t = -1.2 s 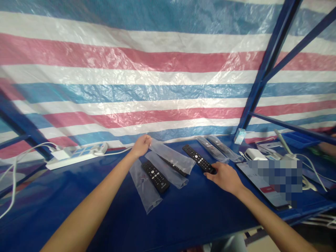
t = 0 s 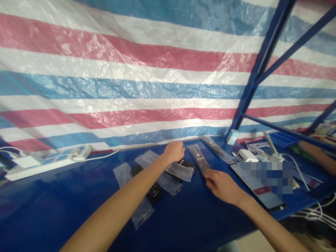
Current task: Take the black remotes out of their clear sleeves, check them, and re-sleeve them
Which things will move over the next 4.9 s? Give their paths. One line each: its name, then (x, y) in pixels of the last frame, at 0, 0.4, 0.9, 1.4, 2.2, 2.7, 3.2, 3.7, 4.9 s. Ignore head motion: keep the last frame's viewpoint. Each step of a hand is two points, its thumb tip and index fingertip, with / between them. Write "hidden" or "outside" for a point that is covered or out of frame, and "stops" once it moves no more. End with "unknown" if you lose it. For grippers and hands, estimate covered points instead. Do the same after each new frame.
black remote control: (202, 162) (203, 165) (210, 161) (223, 171) (214, 161) (202, 156) (196, 156) (205, 159) (205, 159)
black remote control: (216, 149) (216, 149) (216, 149) (216, 149) (216, 149) (216, 149) (216, 149) (215, 147) (222, 159)
clear plastic sleeve: (201, 162) (205, 167) (210, 163) (222, 157) (178, 129) (170, 143) (183, 163) (185, 160) (182, 158)
clear plastic sleeve: (218, 150) (218, 150) (218, 150) (218, 150) (218, 150) (218, 150) (218, 150) (215, 148) (223, 161)
left hand: (184, 148)/(183, 149) (190, 149)/(187, 147) (196, 136)/(199, 133) (216, 124)/(220, 123) (156, 110)/(156, 114) (158, 127)/(154, 132) (162, 143)/(162, 147) (166, 145)/(165, 146) unknown
right hand: (207, 178)/(206, 184) (216, 180)/(216, 184) (226, 182)/(225, 183) (214, 182)/(216, 176) (215, 177)/(220, 177) (207, 166)/(213, 164) (203, 166)/(208, 160) (221, 157)/(219, 158) (233, 174)/(233, 179)

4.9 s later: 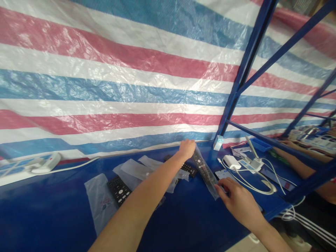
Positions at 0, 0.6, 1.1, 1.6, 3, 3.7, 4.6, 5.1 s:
black remote control: (204, 170) (217, 176) (212, 176) (197, 159) (209, 164) (244, 230) (236, 230) (229, 218)
clear plastic sleeve: (205, 172) (217, 172) (213, 158) (167, 129) (190, 158) (204, 168) (202, 169) (199, 171)
right hand: (216, 183)/(217, 188) (216, 193)/(219, 183) (206, 183)/(208, 178) (203, 169)/(205, 169) (212, 173)/(218, 177) (253, 249)/(255, 244) (243, 250)/(247, 250) (232, 232)/(240, 235)

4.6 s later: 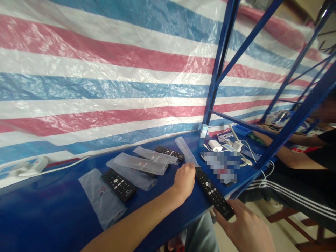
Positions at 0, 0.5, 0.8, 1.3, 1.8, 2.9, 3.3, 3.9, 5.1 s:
black remote control: (169, 153) (169, 153) (169, 153) (169, 153) (169, 153) (169, 153) (169, 153) (174, 156) (196, 194)
black remote control: (213, 193) (208, 186) (204, 183) (201, 176) (196, 171) (188, 140) (191, 142) stops
clear plastic sleeve: (156, 156) (156, 156) (156, 156) (156, 156) (156, 156) (156, 156) (156, 156) (159, 154) (174, 155)
clear plastic sleeve: (186, 152) (184, 154) (185, 153) (192, 162) (198, 175) (188, 140) (192, 143) stops
left hand: (189, 171)/(192, 171) (195, 178)/(200, 178) (191, 176)/(197, 176) (200, 190)/(206, 189) (198, 218)/(198, 209) (193, 216)/(190, 219) (179, 170)/(179, 169) (172, 167)/(176, 167) (176, 174)/(180, 176)
right hand: (219, 206)/(223, 206) (211, 196)/(218, 197) (213, 201)/(214, 193) (210, 190)/(216, 192) (214, 190)/(216, 187) (188, 143)/(194, 143) (182, 165)/(183, 158) (179, 163)/(185, 165) (202, 205)/(207, 203)

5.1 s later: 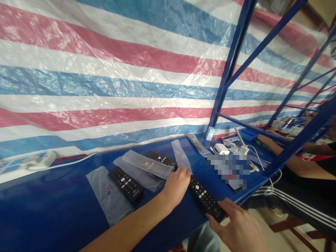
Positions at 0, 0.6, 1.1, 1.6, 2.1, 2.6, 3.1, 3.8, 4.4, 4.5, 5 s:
black remote control: (145, 173) (145, 173) (145, 173) (145, 173) (145, 173) (145, 173) (145, 173) (176, 164) (201, 202) (198, 202) (189, 196)
black remote control: (205, 198) (203, 197) (200, 190) (193, 178) (194, 175) (187, 155) (186, 145) stops
clear plastic sleeve: (148, 165) (148, 165) (148, 165) (148, 165) (148, 165) (144, 163) (144, 162) (158, 163) (167, 160) (167, 160) (167, 165)
clear plastic sleeve: (181, 157) (177, 154) (185, 166) (190, 173) (195, 179) (187, 157) (186, 146) (189, 148) stops
left hand: (183, 176)/(187, 178) (186, 176)/(190, 177) (204, 198)/(204, 199) (203, 204)/(207, 204) (179, 176)/(176, 175) (165, 177)/(164, 178) (159, 179)/(163, 179) (171, 187)/(174, 187) (169, 177)/(171, 182) (170, 179)/(172, 183) (176, 190)/(179, 191)
right hand: (211, 210)/(216, 208) (208, 206)/(211, 201) (205, 203)/(209, 204) (209, 197)/(214, 204) (213, 191)/(212, 187) (189, 162)/(196, 163) (182, 149)/(188, 148) (182, 174)/(189, 175) (215, 223)/(216, 212) (210, 222)/(213, 210) (196, 213)/(201, 212)

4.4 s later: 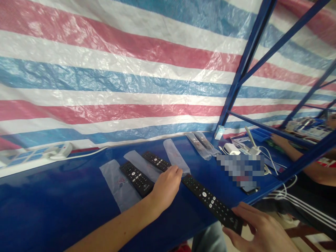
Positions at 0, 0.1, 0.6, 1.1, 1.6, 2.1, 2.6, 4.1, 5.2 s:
black remote control: (158, 162) (158, 162) (158, 162) (158, 162) (158, 162) (158, 162) (158, 162) (192, 209) (169, 178)
black remote control: (211, 202) (208, 201) (198, 194) (191, 185) (182, 174) (178, 163) (186, 145) (184, 149) (184, 149)
clear plastic sleeve: (143, 166) (143, 166) (143, 166) (143, 166) (143, 166) (145, 167) (145, 165) (163, 160) (167, 175)
clear plastic sleeve: (176, 157) (177, 157) (176, 162) (179, 166) (186, 179) (180, 165) (186, 146) (184, 151) (184, 151)
left hand: (178, 174)/(180, 179) (179, 176)/(181, 180) (185, 187)/(189, 189) (186, 195)/(194, 197) (183, 192)/(181, 191) (163, 185)/(163, 187) (153, 189)/(160, 187) (162, 179)/(164, 184) (178, 198)/(183, 200)
right hand: (227, 224)/(228, 213) (221, 222)/(224, 210) (206, 211)/(211, 211) (203, 205)/(206, 201) (206, 194)/(206, 189) (184, 172)/(190, 172) (185, 150)/(191, 149) (205, 228)/(209, 224) (182, 186)/(187, 193)

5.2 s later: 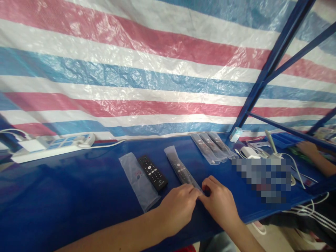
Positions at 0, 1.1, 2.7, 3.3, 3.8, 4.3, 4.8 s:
black remote control: (152, 173) (152, 173) (196, 214) (172, 187) (168, 178) (165, 174) (174, 155)
black remote control: (184, 175) (191, 146) (193, 149) stops
clear plastic sleeve: (139, 181) (136, 179) (163, 163) (153, 165) (164, 170) (167, 177) (175, 157)
clear plastic sleeve: (182, 172) (192, 148) (194, 151) stops
left hand: (194, 196)/(198, 198) (153, 201)/(150, 203) (166, 184)/(168, 188) (170, 191)/(174, 194) (174, 194)/(177, 199) (184, 236)/(172, 235) (183, 230)/(172, 228)
right hand: (196, 185)/(202, 192) (189, 149)/(196, 149) (213, 236)/(217, 235) (180, 199)/(185, 199) (178, 191)/(186, 196) (177, 180)/(185, 181) (174, 159)/(182, 160)

